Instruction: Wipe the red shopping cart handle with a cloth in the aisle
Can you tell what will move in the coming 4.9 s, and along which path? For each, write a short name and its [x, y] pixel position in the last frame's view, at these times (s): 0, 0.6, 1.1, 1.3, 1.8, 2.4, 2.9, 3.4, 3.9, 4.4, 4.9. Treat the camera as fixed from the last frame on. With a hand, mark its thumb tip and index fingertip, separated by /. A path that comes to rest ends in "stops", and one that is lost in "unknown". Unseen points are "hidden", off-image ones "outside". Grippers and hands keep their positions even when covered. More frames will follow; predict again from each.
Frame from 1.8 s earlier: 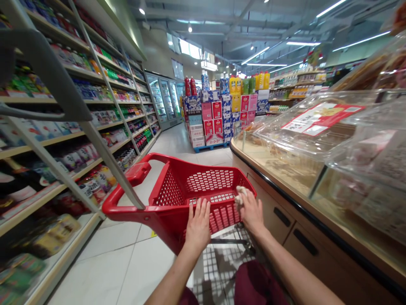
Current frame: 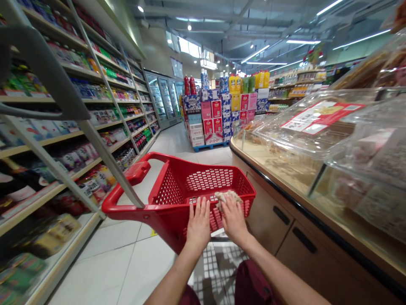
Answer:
crumpled off-white cloth: [227, 199] [245, 195] [234, 197] [228, 199] [240, 195] [212, 201] [220, 198] [210, 198] [187, 201] [169, 202] [166, 220]
left hand: [209, 220]/[209, 202] [209, 221]/[209, 202] [208, 221]/[209, 202] [204, 221]/[205, 202] [200, 220]/[202, 201] [196, 220]/[195, 200] [185, 221]/[185, 200] [171, 223]/[172, 201] [134, 221]/[126, 200] [139, 220]/[136, 198] [112, 225]/[125, 201]
right hand: [232, 211]/[227, 198] [242, 207]/[239, 193] [233, 209]/[229, 196] [232, 210]/[227, 196] [236, 207]/[232, 194] [218, 211]/[214, 197] [221, 208]/[216, 195] [210, 207]/[206, 195] [191, 212]/[186, 198] [175, 214]/[169, 200] [171, 230]/[162, 221]

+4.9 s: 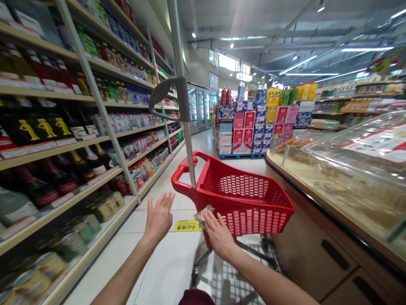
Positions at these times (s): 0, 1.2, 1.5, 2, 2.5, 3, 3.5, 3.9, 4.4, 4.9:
red shopping cart: [233, 199] [233, 194] [232, 190] [229, 190] [233, 193] [234, 195] [230, 194] [227, 191] [232, 191] [232, 190]
crumpled off-white cloth: [204, 216] [214, 178] [230, 190] [252, 191] [274, 182] [244, 179] [230, 184] [233, 190] [219, 171] [210, 175]
left hand: [167, 207]/[177, 190] [201, 205]/[208, 191] [209, 188]/[209, 179] [221, 181]/[217, 173] [235, 192]/[232, 181] [236, 182]/[232, 170] [224, 184]/[225, 188] [233, 186]/[230, 176] [225, 172]/[223, 171] [215, 175]/[214, 175]
right hand: [208, 228]/[201, 216] [217, 187]/[205, 180] [236, 193]/[226, 182] [256, 194]/[249, 185] [258, 189]/[251, 185] [256, 167]/[250, 165] [255, 187]/[248, 186] [252, 189]/[246, 185] [252, 192]/[245, 187] [259, 190]/[255, 178]

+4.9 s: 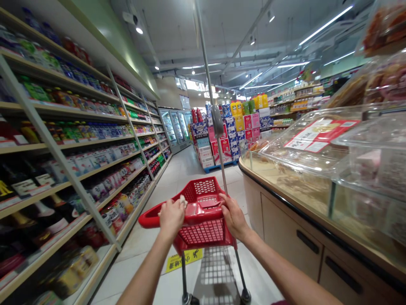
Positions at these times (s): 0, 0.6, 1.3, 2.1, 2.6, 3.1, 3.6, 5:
red shopping cart: [200, 213] [194, 217] [194, 222] [192, 222] [193, 220] [199, 220] [202, 219] [205, 220]
crumpled off-white cloth: [181, 202] [204, 203] [194, 204] [184, 208] [172, 210] [182, 209] [185, 207] [195, 209]
left hand: [185, 202]/[185, 201] [211, 207]/[212, 204] [195, 213]/[197, 204] [186, 218]/[189, 210] [178, 216]/[182, 208] [185, 213]/[188, 204] [188, 212]/[191, 204] [196, 217]/[200, 207]
right hand: [225, 206]/[219, 195] [225, 211]/[221, 197] [227, 208]/[225, 193] [217, 216]/[214, 200] [217, 216]/[214, 201] [226, 211]/[224, 198] [230, 210]/[224, 206] [223, 209]/[219, 204]

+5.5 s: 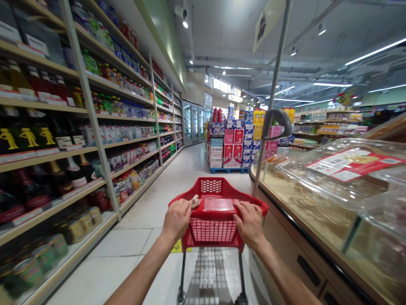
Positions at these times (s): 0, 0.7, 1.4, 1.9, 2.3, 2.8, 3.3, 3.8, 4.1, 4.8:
red shopping cart: [214, 212] [211, 210] [208, 218] [213, 225] [214, 226] [215, 224] [218, 224] [219, 221] [219, 221] [212, 223]
crumpled off-white cloth: [194, 202] [218, 214] [245, 223] [200, 221] [185, 224] [164, 223] [175, 228] [246, 224] [249, 220] [275, 207]
left hand: [191, 205]/[193, 207] [217, 222]/[221, 214] [236, 233]/[242, 221] [201, 230]/[207, 217] [183, 233]/[191, 220] [161, 234]/[168, 220] [168, 239]/[175, 226] [241, 226]/[243, 216] [249, 228]/[247, 221] [212, 229]/[212, 220]
right hand: [236, 212]/[233, 203] [249, 204]/[241, 198] [266, 221]/[259, 210] [259, 223]/[254, 218] [264, 223]/[260, 219] [256, 226]/[251, 220] [260, 223]/[256, 220] [246, 241]/[247, 224] [259, 231]/[258, 221] [276, 219]/[266, 210]

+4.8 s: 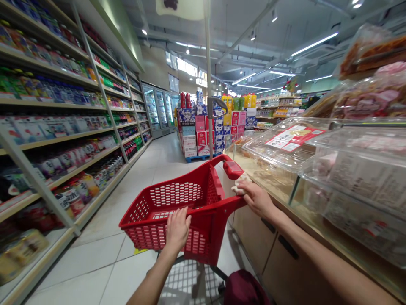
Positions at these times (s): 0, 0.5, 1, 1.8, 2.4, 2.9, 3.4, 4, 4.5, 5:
red shopping cart: [187, 212] [189, 213] [192, 214] [198, 215] [200, 219] [199, 216] [197, 217] stops
crumpled off-white cloth: [241, 183] [225, 206] [226, 238] [194, 257] [156, 264] [176, 232] [180, 230] [185, 230] [196, 232] [208, 222]
left hand: [188, 217]/[187, 209] [195, 215]/[197, 210] [193, 223]/[198, 209] [144, 249]/[157, 227] [124, 264]/[138, 237] [139, 259]/[151, 232] [154, 252]/[165, 228] [156, 254]/[168, 230] [158, 255]/[168, 230] [182, 249]/[187, 223]
right hand: [242, 193]/[234, 188] [228, 223]/[218, 218] [228, 242]/[219, 236] [195, 262]/[185, 260] [149, 278]/[145, 277] [174, 252]/[166, 247] [188, 227]/[179, 226] [189, 229]/[183, 224] [201, 243]/[194, 235] [214, 236]/[206, 229]

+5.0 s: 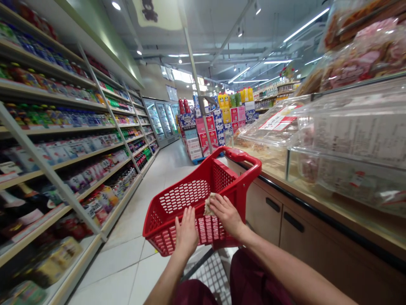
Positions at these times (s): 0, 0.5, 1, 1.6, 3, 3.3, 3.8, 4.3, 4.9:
crumpled off-white cloth: [211, 205] [224, 216] [236, 204] [256, 168] [196, 234] [168, 237] [165, 246] [198, 201] [232, 177]
left hand: [190, 230]/[193, 209] [192, 232]/[195, 210] [191, 232]/[194, 210] [192, 232]/[194, 210] [162, 248]/[168, 225] [142, 262]/[150, 234] [136, 264]/[145, 235] [163, 242]/[168, 223] [193, 230]/[194, 209]
right hand: [217, 216]/[210, 211] [225, 220]/[219, 216] [244, 208]/[234, 204] [261, 174]/[255, 165] [192, 246]/[187, 246] [166, 251]/[162, 249] [160, 262]/[158, 261] [198, 202]/[194, 200] [229, 184]/[223, 181]

